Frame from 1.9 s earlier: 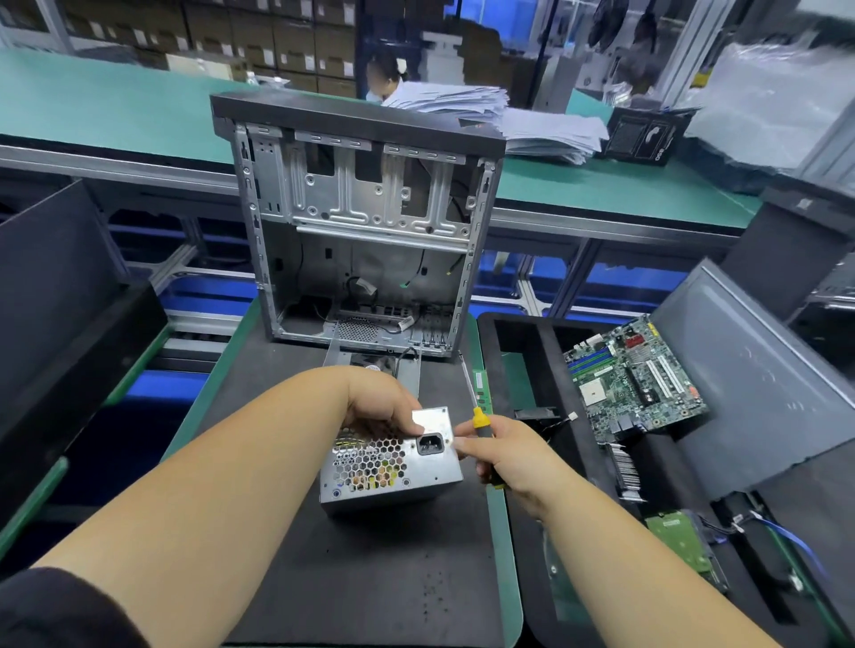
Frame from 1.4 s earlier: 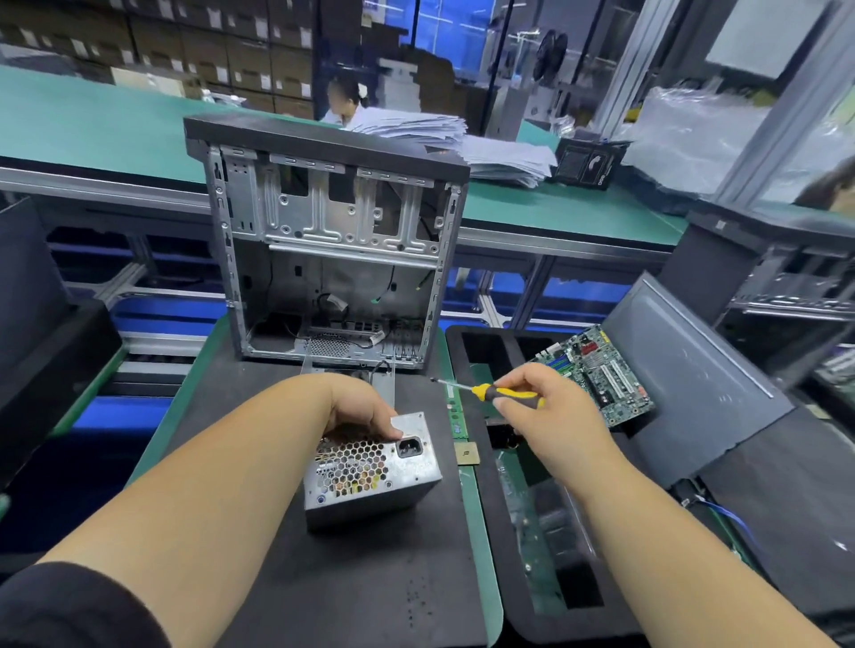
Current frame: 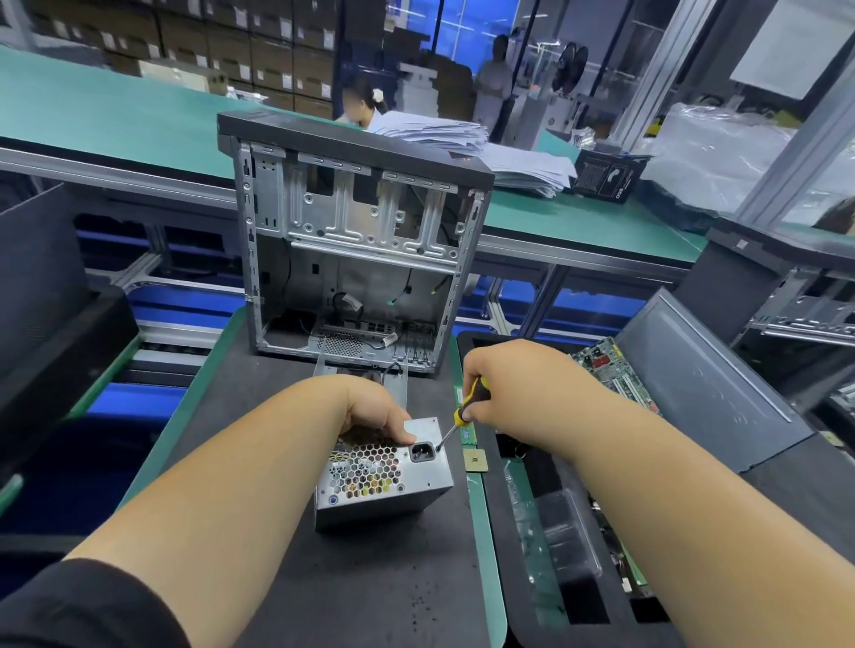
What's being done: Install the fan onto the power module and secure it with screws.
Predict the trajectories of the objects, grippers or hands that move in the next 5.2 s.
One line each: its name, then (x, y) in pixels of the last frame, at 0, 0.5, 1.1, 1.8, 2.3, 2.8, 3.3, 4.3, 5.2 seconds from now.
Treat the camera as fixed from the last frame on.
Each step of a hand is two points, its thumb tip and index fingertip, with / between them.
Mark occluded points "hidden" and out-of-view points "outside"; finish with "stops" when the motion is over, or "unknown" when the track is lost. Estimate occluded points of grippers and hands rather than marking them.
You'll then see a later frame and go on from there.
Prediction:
right hand: (460, 406)/(470, 395) (455, 384)/(450, 356) (446, 372)/(449, 347) (443, 370)/(460, 371) (452, 375)/(454, 364) (448, 380)/(458, 383) (457, 386)/(440, 349) (450, 369)/(442, 334) (445, 374)/(446, 358)

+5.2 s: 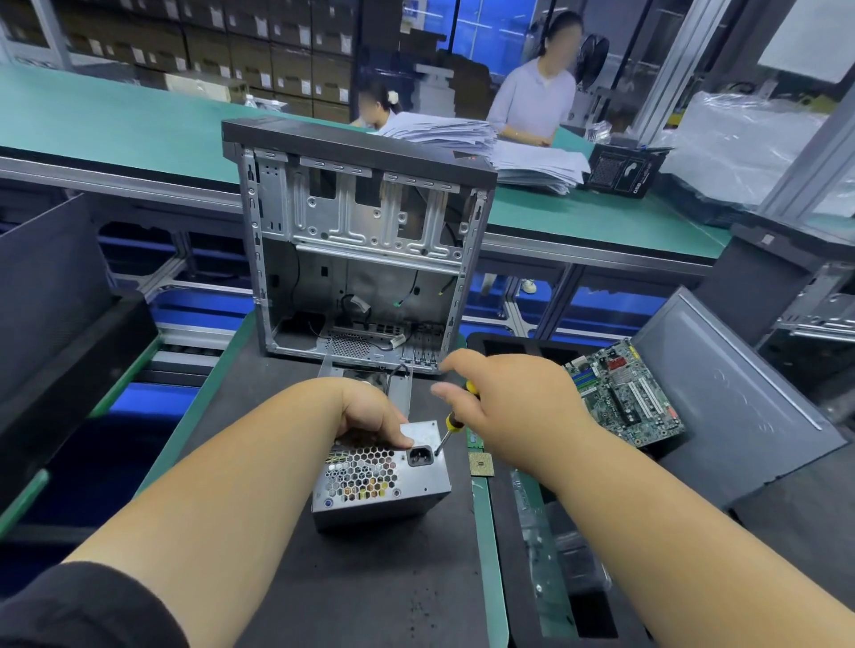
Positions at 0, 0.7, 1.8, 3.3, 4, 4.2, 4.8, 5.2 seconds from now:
yellow and black screwdriver: (454, 421) (452, 418) (453, 422) (444, 407) (438, 328) (403, 340) (337, 325) (346, 332)
left hand: (402, 448)/(407, 458) (402, 447)/(410, 456) (402, 449)/(409, 458) (403, 441)/(411, 450) (395, 424)/(399, 419) (371, 421)/(374, 413) (234, 426)/(238, 426) (258, 427)/(258, 425)
right hand: (438, 378)/(441, 361) (437, 381)/(443, 361) (436, 390)/(430, 348) (436, 366)/(455, 369) (471, 330)/(457, 320) (433, 340)/(421, 329) (370, 327)/(356, 317) (377, 334)/(365, 323)

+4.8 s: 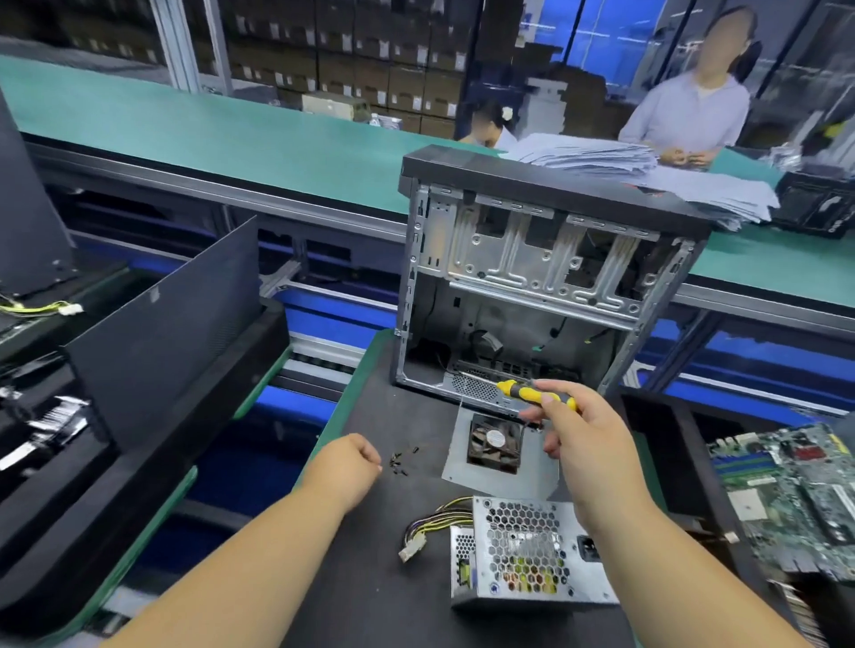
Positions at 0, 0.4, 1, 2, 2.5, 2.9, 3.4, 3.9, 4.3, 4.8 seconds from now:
yellow and black screwdriver: (509, 387) (514, 394) (536, 376) (682, 468) (718, 510) (725, 510) (710, 489) (663, 532) (647, 529) (634, 521)
small black screw: hidden hidden hidden (575, 443) (584, 476) (598, 484) (612, 478) (624, 572) (627, 572) (617, 568)
left hand: (372, 466)/(376, 467) (390, 468)/(392, 467) (410, 427)/(407, 431) (558, 447)/(573, 455) (576, 473)/(584, 479) (587, 483)/(602, 485) (599, 484)/(616, 479) (561, 564)/(581, 542) (583, 550)/(575, 539) (581, 546)/(573, 535)
right hand: (548, 395)/(535, 383) (551, 401)/(539, 388) (572, 383)/(561, 371) (739, 459)/(727, 462) (775, 502)/(761, 510) (795, 512)/(777, 511) (784, 481)/(767, 490) (683, 494)/(684, 500) (653, 492)/(650, 491) (639, 469)/(609, 434)

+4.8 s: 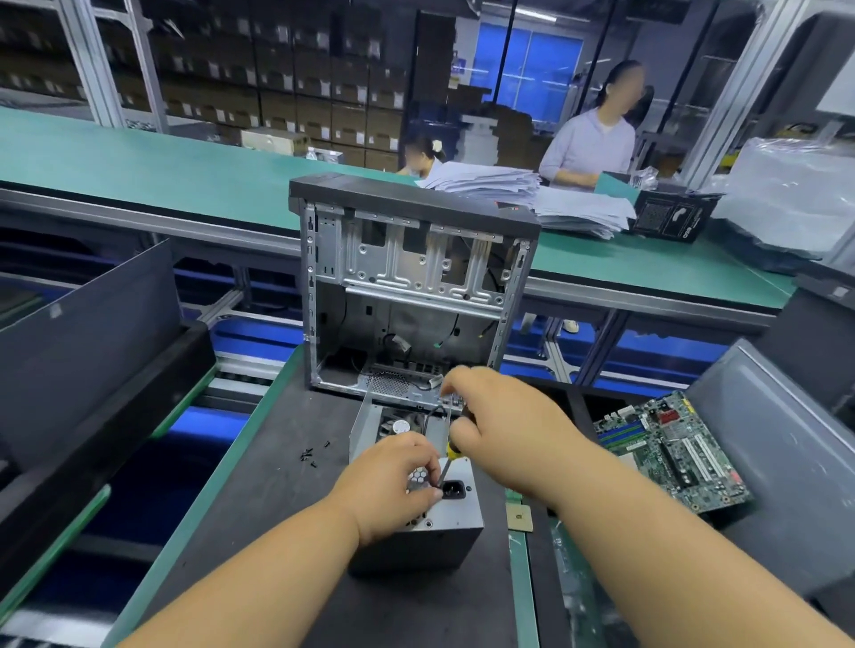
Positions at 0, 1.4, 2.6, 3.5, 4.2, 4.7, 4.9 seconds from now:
right hand: (453, 408)/(438, 387) (432, 412)/(464, 409) (453, 420)/(440, 405) (441, 422)/(431, 394) (449, 426)/(433, 404) (445, 417)/(424, 391) (433, 415)/(442, 414)

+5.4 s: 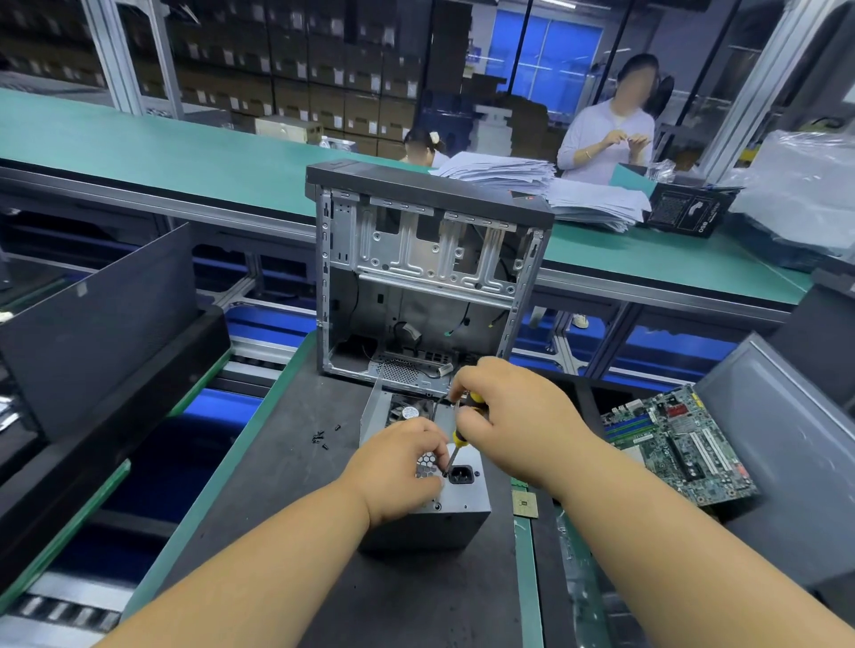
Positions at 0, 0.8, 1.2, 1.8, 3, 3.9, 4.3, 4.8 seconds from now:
yellow and black screwdriver: (460, 437) (459, 436) (460, 436) (457, 433) (508, 401) (490, 445) (473, 484) (481, 482)
silver power supply module: (427, 498) (429, 499) (428, 499) (428, 499) (427, 498) (420, 498) (414, 513) (410, 536)
small black screw: (445, 474) (444, 475) (443, 475) (444, 474) (460, 488) (460, 488) (460, 488) hidden
left hand: (436, 477)/(443, 469) (437, 477)/(442, 469) (438, 477)/(443, 470) (437, 476)/(441, 470) (438, 472)/(440, 440) (403, 486)/(398, 458) (381, 529)/(371, 498) (368, 594)/(365, 576)
right hand: (461, 403)/(452, 397) (453, 396)/(450, 393) (449, 397)/(448, 395) (448, 403)/(456, 403) (530, 421)/(529, 427) (475, 474)/(488, 479) (455, 508)/(475, 517) (465, 481)/(461, 507)

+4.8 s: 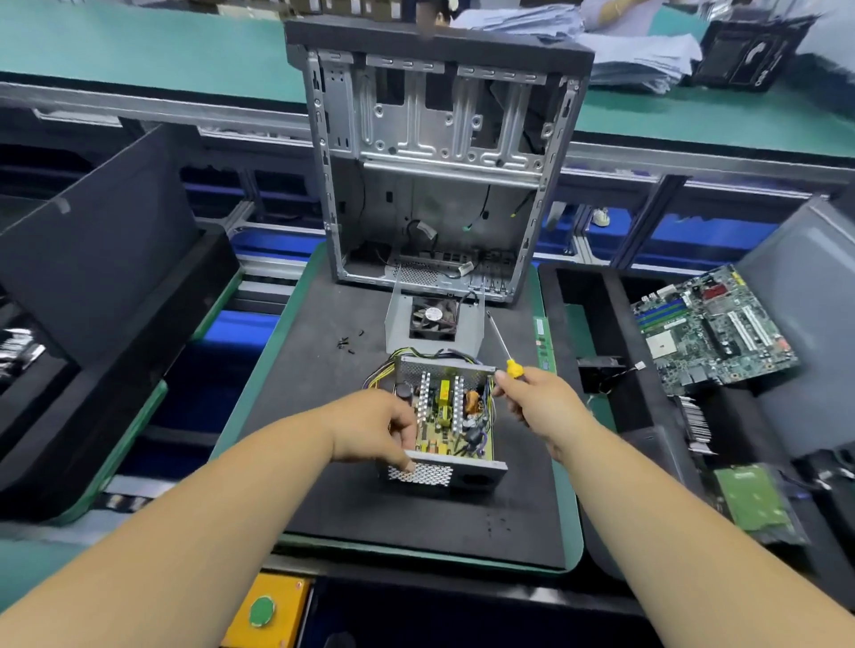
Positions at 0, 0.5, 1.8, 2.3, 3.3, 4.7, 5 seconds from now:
yellow and black screwdriver: (514, 369) (510, 316) (450, 264) (494, 239) (546, 365) (467, 419) (467, 419)
black square cooling fan: (433, 318) (433, 318) (426, 307) (418, 292) (423, 407) (418, 466) (418, 466)
left hand: (412, 473)/(408, 458) (363, 348)/(367, 352) (340, 301)/(345, 303) (383, 266)/(394, 254) (411, 388)/(422, 366) (397, 434)/(411, 431) (396, 438)/(404, 436)
right hand: (498, 370)/(495, 394) (489, 315)/(488, 344) (438, 287)/(442, 285) (448, 271)/(454, 264) (511, 371)/(510, 373) (449, 437)/(460, 443) (446, 444)/(456, 449)

